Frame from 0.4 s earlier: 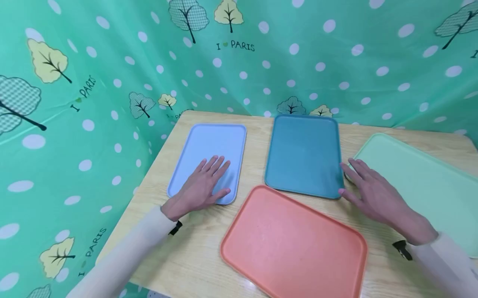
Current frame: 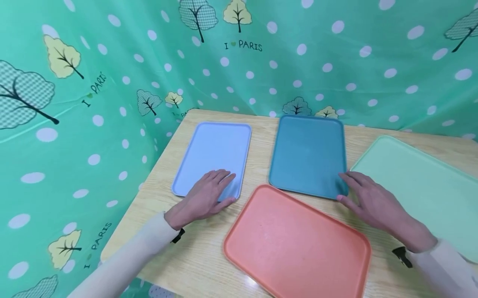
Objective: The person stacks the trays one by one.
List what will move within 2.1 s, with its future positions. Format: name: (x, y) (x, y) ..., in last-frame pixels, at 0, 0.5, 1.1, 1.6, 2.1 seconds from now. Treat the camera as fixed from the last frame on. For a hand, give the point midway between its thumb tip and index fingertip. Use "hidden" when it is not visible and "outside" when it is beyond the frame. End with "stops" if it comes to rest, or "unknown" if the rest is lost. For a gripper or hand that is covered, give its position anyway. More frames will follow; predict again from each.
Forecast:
left hand: (232, 188) (229, 207) (229, 226) stops
right hand: (338, 188) (334, 200) (325, 217) (325, 221) (327, 224)

